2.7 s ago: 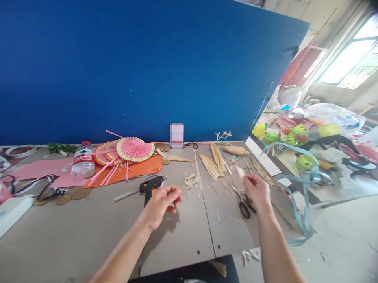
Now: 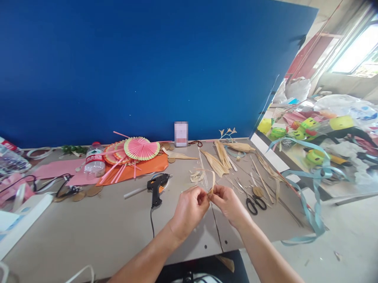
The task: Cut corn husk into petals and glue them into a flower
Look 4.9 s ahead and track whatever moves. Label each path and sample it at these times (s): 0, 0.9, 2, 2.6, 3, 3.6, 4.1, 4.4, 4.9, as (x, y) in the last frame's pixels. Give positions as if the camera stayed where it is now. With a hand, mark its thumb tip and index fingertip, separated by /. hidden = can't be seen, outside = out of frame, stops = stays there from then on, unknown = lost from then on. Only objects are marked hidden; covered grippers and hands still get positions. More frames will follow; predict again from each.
black-handled scissors: (252, 200) (252, 200) (252, 200) (252, 200) (252, 200) (251, 199) (260, 202) (229, 211) (229, 217)
narrow corn husk strip: (212, 187) (187, 188) (203, 189) (207, 194) (209, 194) (189, 198) (185, 196) (190, 198) (190, 202)
left hand: (207, 197)/(206, 202) (190, 186)/(190, 190) (202, 205)/(198, 204) (208, 214)/(205, 214) (203, 224)/(219, 200) (194, 190)/(194, 196) (191, 186)/(190, 192) (196, 189)/(195, 193) (195, 198)/(196, 198)
right hand: (207, 195)/(209, 200) (290, 187)/(296, 195) (206, 173)/(207, 179) (209, 174)/(208, 180) (209, 189)/(209, 196) (255, 200)/(259, 202) (261, 206)/(263, 208) (228, 217)/(231, 218) (231, 225)/(234, 227)

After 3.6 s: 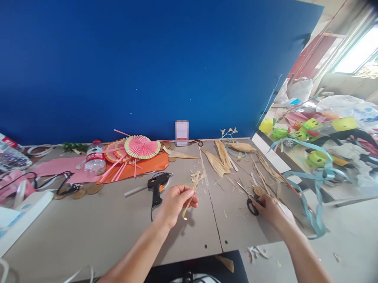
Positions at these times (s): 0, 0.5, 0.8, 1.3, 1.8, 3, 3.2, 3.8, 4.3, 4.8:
black-handled scissors: (252, 200) (261, 202) (230, 211) (230, 217) (223, 222) (196, 220) (198, 218) (203, 221) (233, 215) (259, 199)
narrow corn husk strip: (190, 197) (186, 195) (191, 197) (191, 201) (189, 228) (175, 190) (179, 196) (178, 199) (168, 200) (171, 190)
left hand: (195, 190)/(195, 195) (192, 186)/(191, 191) (197, 188)/(196, 193) (196, 198)/(196, 197) (198, 219)/(203, 218) (177, 190)/(176, 187) (182, 191)/(181, 190) (192, 195)/(189, 198) (183, 195)/(180, 196) (185, 193)/(179, 187)
right hand: (255, 200)/(260, 203) (262, 207)/(264, 209) (229, 217)/(232, 218) (232, 226)/(235, 227) (225, 230)/(231, 234) (197, 223)/(196, 233) (197, 221)/(199, 230) (201, 225)/(204, 233) (229, 223)/(236, 225) (260, 199)/(261, 200)

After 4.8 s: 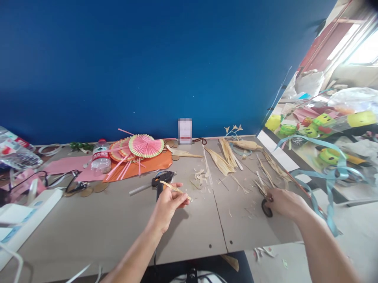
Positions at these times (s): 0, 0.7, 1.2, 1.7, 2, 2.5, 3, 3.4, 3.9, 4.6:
narrow corn husk strip: (175, 189) (186, 190) (182, 191) (175, 191) (175, 194) (175, 195) (175, 197) (177, 197) (178, 196) (182, 196)
left hand: (189, 192)/(182, 186) (198, 195)/(192, 185) (194, 196)/(188, 187) (189, 197)/(183, 188) (189, 199)/(183, 190) (186, 200)/(182, 191) (187, 202)/(184, 192) (188, 201)/(185, 192) (188, 201)/(186, 193) (193, 201)/(190, 191)
right hand: (266, 199)/(268, 200) (193, 205)/(195, 188) (203, 191)/(204, 185) (206, 193)/(206, 190) (213, 186)/(212, 187) (194, 203)/(195, 191) (188, 204)/(193, 185) (190, 203)/(192, 188) (224, 218)/(228, 198) (217, 218)/(225, 194)

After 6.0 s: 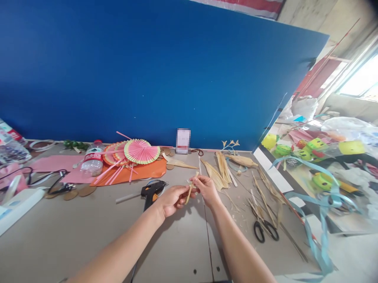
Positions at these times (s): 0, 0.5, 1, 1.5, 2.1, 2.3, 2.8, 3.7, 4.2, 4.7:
left hand: (192, 185)/(195, 192) (192, 188)/(191, 192) (189, 182)/(191, 181) (192, 193)/(192, 194) (190, 191)/(195, 177) (191, 190)/(197, 183) (187, 189)/(189, 190) (192, 192)/(193, 188) (190, 190)/(191, 191) (192, 188)/(190, 191)
right hand: (194, 178)/(190, 182) (200, 180)/(197, 182) (192, 188)/(193, 191) (192, 187)/(192, 189) (193, 188)/(192, 191) (193, 189)/(192, 192) (193, 186)/(193, 189) (194, 189)/(196, 191) (192, 189)/(194, 193) (191, 188)/(193, 191)

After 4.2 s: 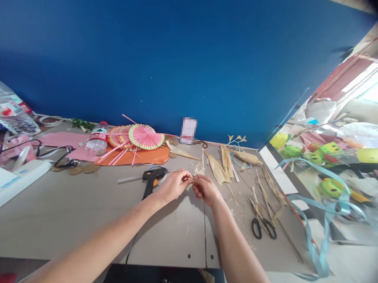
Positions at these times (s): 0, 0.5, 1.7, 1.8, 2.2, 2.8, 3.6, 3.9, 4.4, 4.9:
left hand: (191, 180)/(192, 181) (193, 178)/(191, 180) (189, 173)/(187, 177) (188, 173)/(186, 176) (193, 184)/(195, 174) (191, 174)/(190, 178) (191, 177)/(189, 179) (192, 177)/(191, 177) (193, 176)/(189, 176) (193, 180)/(194, 174)
right hand: (193, 179)/(195, 183) (192, 177)/(194, 180) (200, 177)/(201, 179) (200, 177)/(202, 178) (198, 180)/(198, 181) (192, 179)/(192, 175) (193, 179)/(194, 181) (193, 179)/(192, 179) (195, 180)/(195, 183) (196, 180)/(197, 183)

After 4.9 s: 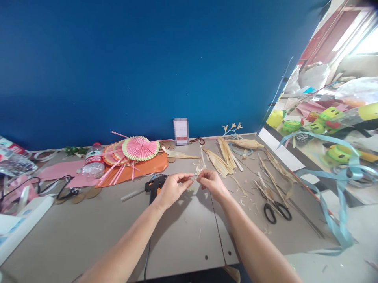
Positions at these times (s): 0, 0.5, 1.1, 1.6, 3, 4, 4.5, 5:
left hand: (194, 181)/(195, 175) (194, 183)/(192, 185) (191, 183)/(192, 185) (191, 184)/(193, 185) (194, 179)/(192, 181) (193, 177)/(191, 181) (189, 178)/(193, 177) (192, 180)/(194, 180)

